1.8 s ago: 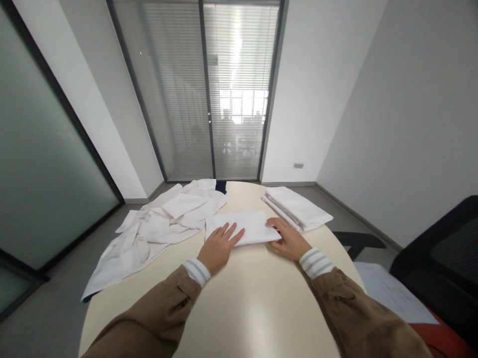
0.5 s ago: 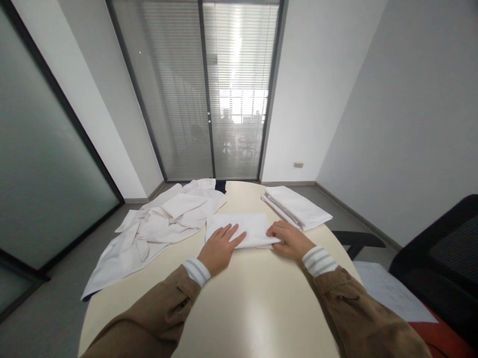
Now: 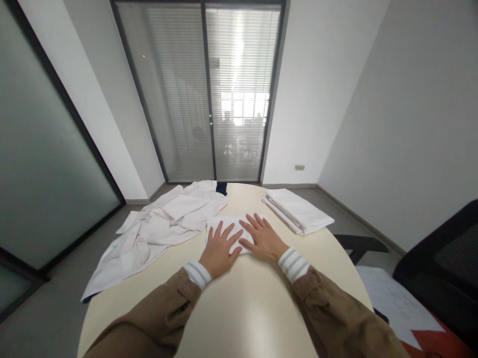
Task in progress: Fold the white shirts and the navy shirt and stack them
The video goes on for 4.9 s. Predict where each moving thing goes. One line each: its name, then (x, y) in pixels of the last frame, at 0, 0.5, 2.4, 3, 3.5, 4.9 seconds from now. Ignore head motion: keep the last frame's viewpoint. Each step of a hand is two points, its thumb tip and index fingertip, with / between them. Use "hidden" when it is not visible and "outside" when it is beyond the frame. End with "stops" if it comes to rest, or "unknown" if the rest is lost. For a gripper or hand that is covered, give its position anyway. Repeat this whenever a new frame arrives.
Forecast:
folded white shirt: (242, 233) (245, 232) hidden (297, 197) stops
left hand: (238, 247)/(243, 231) (237, 244)/(232, 224) (221, 227)/(218, 221) (221, 228)/(219, 222) (222, 228)/(219, 222) (186, 217)/(183, 215)
right hand: (240, 241)/(239, 222) (258, 224)/(262, 212) unknown

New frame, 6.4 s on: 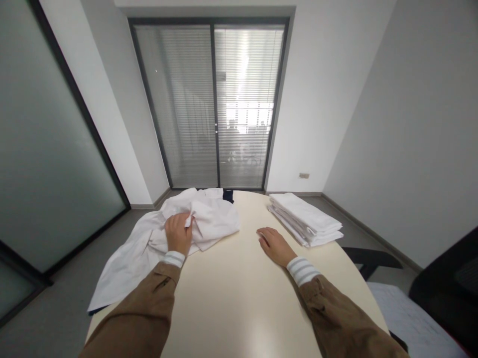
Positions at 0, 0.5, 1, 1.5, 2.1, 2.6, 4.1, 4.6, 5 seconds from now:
white long-sleeved shirt: (173, 235) (186, 241) (191, 239) (197, 241) (208, 245) (239, 260) (227, 252) (230, 253) (230, 254)
left hand: (192, 218)/(191, 215) (231, 255)/(237, 245) (198, 229)/(200, 226) (230, 250)/(232, 256) (230, 239)/(222, 215) (240, 255)/(246, 252) (209, 224)/(207, 218) (214, 231)/(207, 217) (222, 248)/(222, 238)
right hand: (261, 239)/(257, 233) (244, 261)/(238, 236) (240, 261)/(232, 248) (245, 258)/(242, 226) (261, 229)/(261, 213) (265, 228)/(264, 216) (264, 248)/(252, 234) (277, 235)/(275, 228) (242, 283)/(239, 266)

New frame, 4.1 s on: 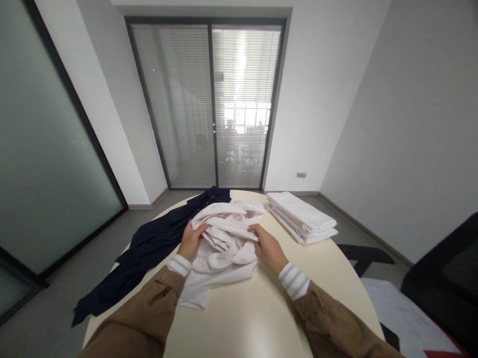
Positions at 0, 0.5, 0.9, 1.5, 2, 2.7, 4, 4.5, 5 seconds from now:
white long-sleeved shirt: (224, 249) (227, 250) (228, 251) (232, 266) (235, 270) (231, 268) (228, 267) stops
left hand: (207, 222)/(205, 216) (212, 230)/(205, 216) (220, 245)/(219, 236) (204, 281)/(200, 276) (217, 235)/(209, 217) (195, 231)/(197, 232) unknown
right hand: (261, 245)/(249, 231) (274, 232)/(272, 225) (239, 279)/(237, 263) (264, 276)/(262, 262) (260, 254)/(263, 258) (273, 244)/(270, 237) (271, 236)/(272, 230) (259, 253)/(264, 224) (274, 261)/(271, 232)

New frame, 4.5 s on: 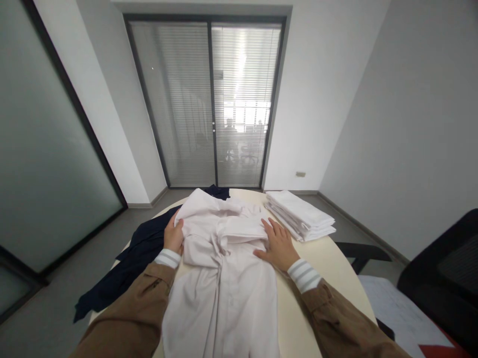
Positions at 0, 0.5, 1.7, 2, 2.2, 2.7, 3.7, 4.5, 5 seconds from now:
white long-sleeved shirt: (225, 264) (223, 263) (225, 246) (227, 245) (225, 245) (224, 245) (231, 258) (232, 266) (232, 266)
right hand: (257, 250)/(262, 221) (272, 259)/(269, 230) (265, 252)/(258, 237) (256, 260)/(252, 252) (264, 259)/(251, 252) (270, 228)/(267, 231) (274, 236)/(271, 231) (267, 241)/(269, 238) (278, 239)/(276, 237)

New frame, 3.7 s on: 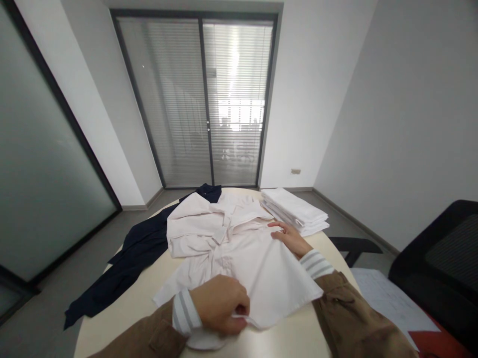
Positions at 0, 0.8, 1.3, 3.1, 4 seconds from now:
white long-sleeved shirt: (228, 257) (230, 265) (229, 265) (229, 268) (229, 260)
left hand: (241, 328)/(242, 322) (246, 345)/(261, 298) outside/(262, 290) (179, 227)/(178, 216) (196, 205)/(199, 196)
right hand: (270, 233)/(267, 228) (264, 238)/(266, 235) (274, 236)/(272, 234) (202, 325)/(185, 305) (241, 248)/(241, 227)

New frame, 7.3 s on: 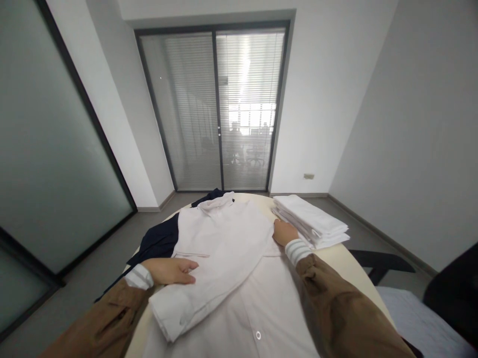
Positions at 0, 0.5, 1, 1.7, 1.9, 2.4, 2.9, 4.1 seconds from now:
left hand: (198, 283)/(201, 280) (196, 242)/(194, 237) (180, 230)/(184, 225) (193, 230)/(189, 217) (189, 232)/(191, 222) (195, 233)/(195, 229) (197, 248)/(200, 247) (189, 236)/(190, 232)

